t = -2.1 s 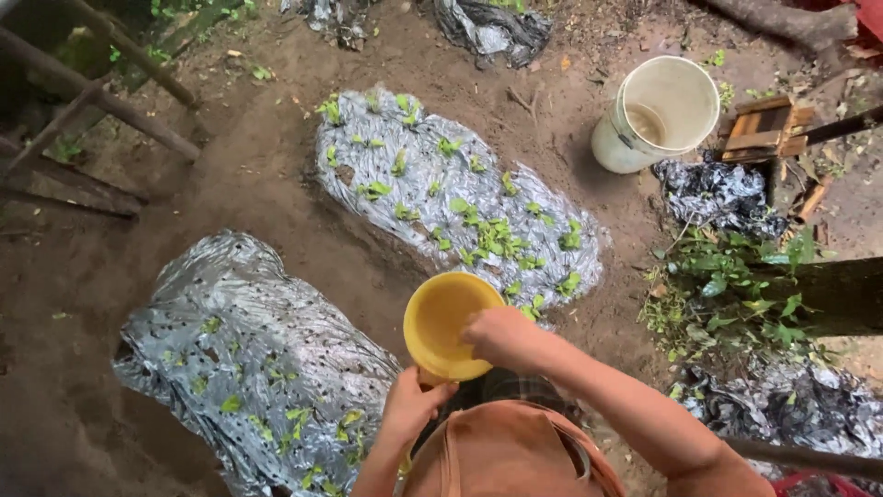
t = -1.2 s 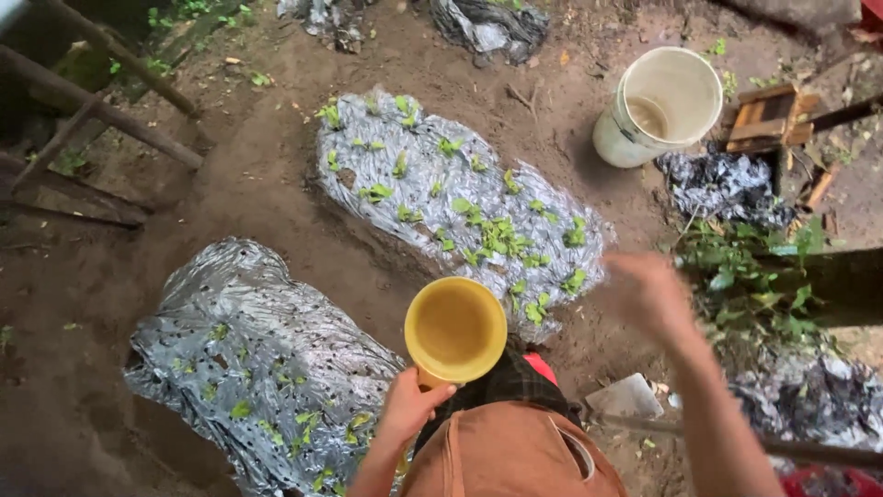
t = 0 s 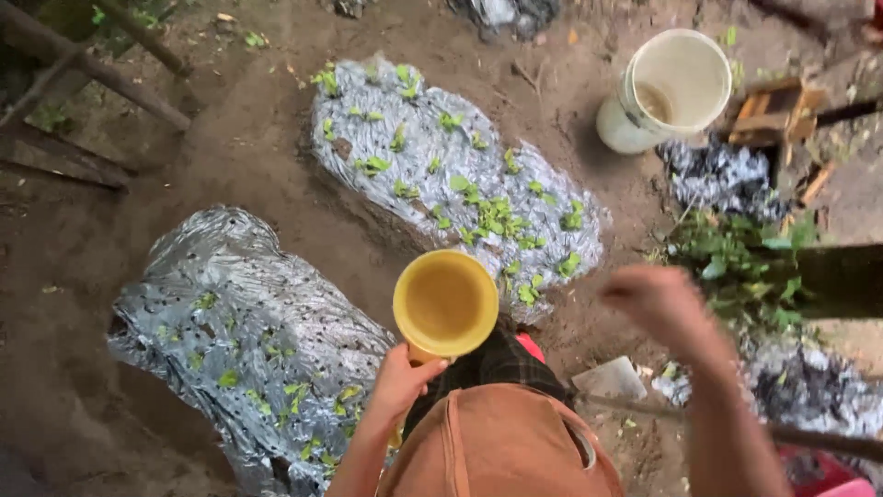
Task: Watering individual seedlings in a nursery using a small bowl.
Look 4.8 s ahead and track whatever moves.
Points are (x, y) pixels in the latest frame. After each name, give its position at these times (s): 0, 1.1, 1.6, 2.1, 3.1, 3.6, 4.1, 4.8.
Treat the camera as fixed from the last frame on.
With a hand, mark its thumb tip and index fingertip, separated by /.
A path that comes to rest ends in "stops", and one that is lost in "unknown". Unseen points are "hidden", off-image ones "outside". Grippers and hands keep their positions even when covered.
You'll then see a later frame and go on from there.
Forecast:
yellow plastic dipper bowl: (446, 304) (460, 331) (462, 331) (454, 334) (442, 340) (381, 325) (344, 285) (333, 239)
left hand: (444, 367)/(433, 358) (456, 396)/(444, 382) (459, 398)/(448, 388) (453, 391)/(440, 380) (445, 403)/(434, 389) (389, 386)/(380, 382) (348, 341)/(342, 337) (336, 286)/(330, 283)
right hand: (603, 309)/(598, 317) (458, 356)/(446, 349) (451, 363)/(441, 352) (609, 290)/(604, 291) (439, 361)/(424, 350) (465, 235)/(476, 243) (507, 219)/(515, 183) (341, 249)/(335, 248)

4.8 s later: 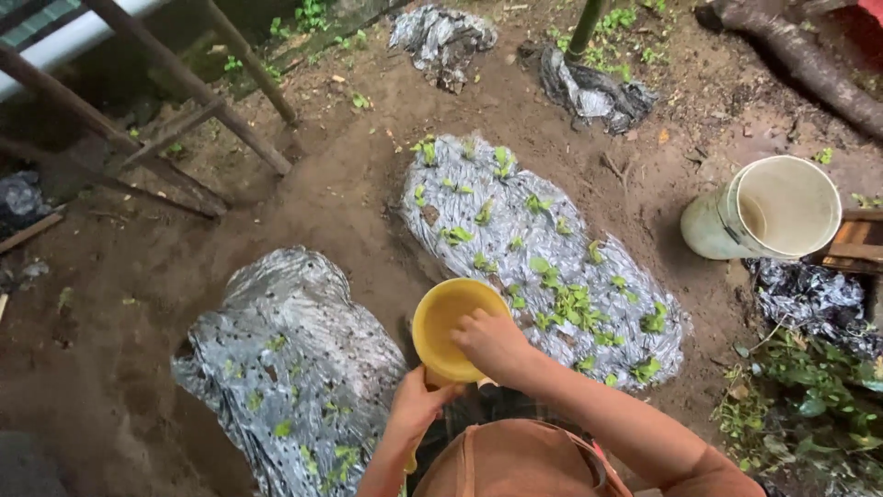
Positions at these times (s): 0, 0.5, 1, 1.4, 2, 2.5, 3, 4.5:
yellow plastic dipper bowl: (461, 330) (410, 279) (378, 242) (396, 233) (374, 219) (365, 225) (387, 230) (435, 277)
left hand: (462, 383)/(449, 374) (402, 332)/(395, 326) (371, 290)/(366, 288) (382, 278)/(375, 274) (359, 265)/(357, 263) (353, 267)/(350, 266) (370, 275)/(363, 272) (421, 330)/(414, 327)
right hand: (473, 346)/(466, 343) (466, 142)/(468, 139) (395, 191)/(400, 187) (391, 249)/(385, 242) (430, 41)/(435, 58) (474, 137)/(468, 136) (374, 240)/(361, 227) (436, 298)/(436, 301)

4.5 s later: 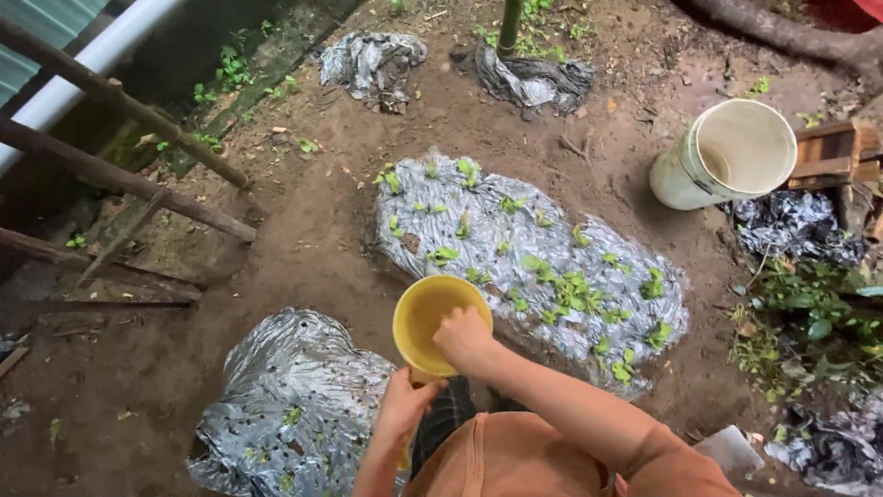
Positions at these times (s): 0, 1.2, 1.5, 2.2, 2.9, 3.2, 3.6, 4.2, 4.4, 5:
yellow plastic dipper bowl: (441, 324) (470, 346) (494, 353) (481, 369) (513, 381) (526, 384) (521, 372) (524, 376) (532, 382) (557, 404)
left hand: (444, 383)/(436, 381) (472, 404)/(459, 393) (492, 413)/(481, 405) (486, 428)/(473, 415) (515, 448)/(502, 438) (523, 446)/(506, 441) (515, 435)/(502, 422) (512, 437)/(499, 422) (518, 441)/(506, 430) (542, 467)/(531, 449)
right hand: (448, 343)/(449, 346) (491, 337)/(477, 333) (494, 370)/(482, 359) (585, 340)/(566, 303) (517, 399)/(507, 392) (526, 400)/(518, 394) (714, 485)/(714, 490) (692, 403)/(678, 367) (552, 390)/(541, 387) (537, 426)/(525, 411)

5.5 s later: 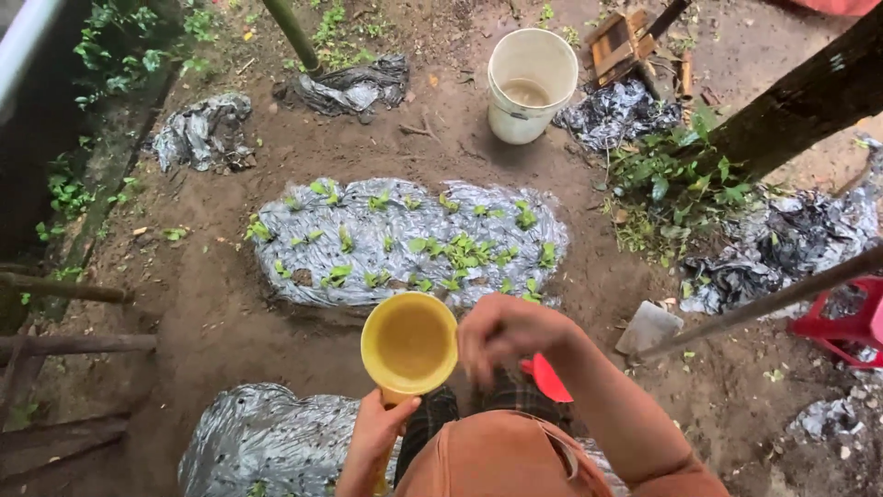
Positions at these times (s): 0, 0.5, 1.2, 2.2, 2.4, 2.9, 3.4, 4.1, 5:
yellow plastic dipper bowl: (410, 342) (418, 333) (471, 322) (429, 336) (440, 334) (447, 328) (432, 333) (454, 334) (404, 354)
left hand: (419, 396)/(411, 392) (432, 386)/(419, 383) (472, 378)/(455, 377) (444, 389)/(433, 386) (453, 388)/(441, 387) (462, 380)/(450, 381) (447, 386)/(435, 381) (469, 387)/(454, 383) (430, 402)/(422, 403)
right hand: (473, 367)/(464, 367) (547, 266)/(540, 274) (460, 343)/(448, 333) (569, 228)/(570, 196) (456, 310)/(451, 320) (454, 343)/(448, 338) (484, 237)/(497, 249) (463, 345)/(455, 340) (487, 265)/(511, 267)

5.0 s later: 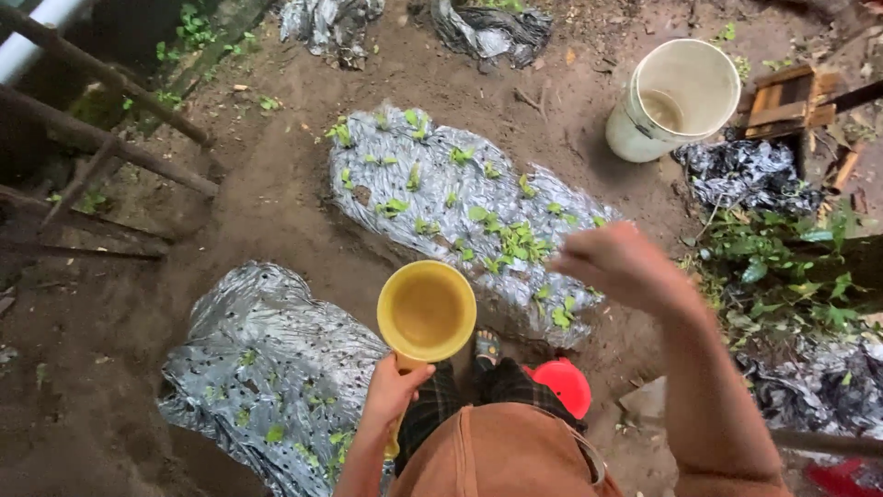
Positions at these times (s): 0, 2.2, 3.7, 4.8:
yellow plastic dipper bowl: (426, 312) (279, 246) (273, 256) (357, 251)
left hand: (431, 367)/(423, 363) (281, 291)/(279, 292) (278, 299)/(278, 302) (350, 306)/(347, 296)
right hand: (551, 269)/(574, 282) (333, 123)/(340, 109) (220, 84)/(198, 67) (344, 266)/(347, 263)

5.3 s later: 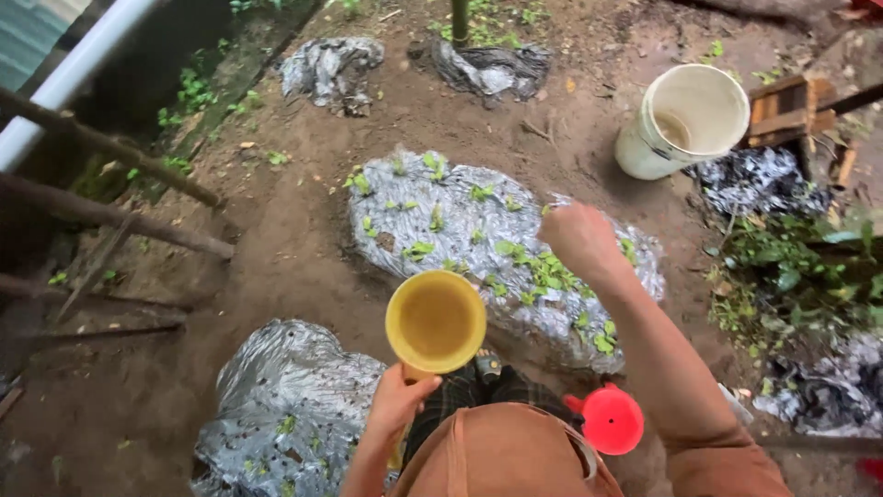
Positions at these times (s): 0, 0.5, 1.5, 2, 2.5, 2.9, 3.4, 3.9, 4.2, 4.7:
yellow plastic dipper bowl: (436, 322) (462, 328) (498, 332) (476, 336) (484, 331) (491, 327) (447, 335) (431, 345) (436, 334) (418, 324)
left hand: (438, 379)/(430, 373) (459, 383)/(450, 376) (496, 391)/(486, 380) (473, 396)/(464, 386) (482, 388)/(473, 377) (492, 387)/(479, 376) (460, 396)/(451, 388) (443, 399)/(436, 393) (446, 390)/(435, 379) (422, 378)/(413, 374)
right hand: (522, 238)/(534, 247) (616, 282)/(606, 284) (517, 330)/(517, 342) (646, 305)/(647, 311) (509, 338)/(494, 322) (505, 346)/(493, 342) (563, 313)/(566, 315) (585, 329)/(572, 301) (440, 334)/(427, 329) (421, 341)/(413, 338)

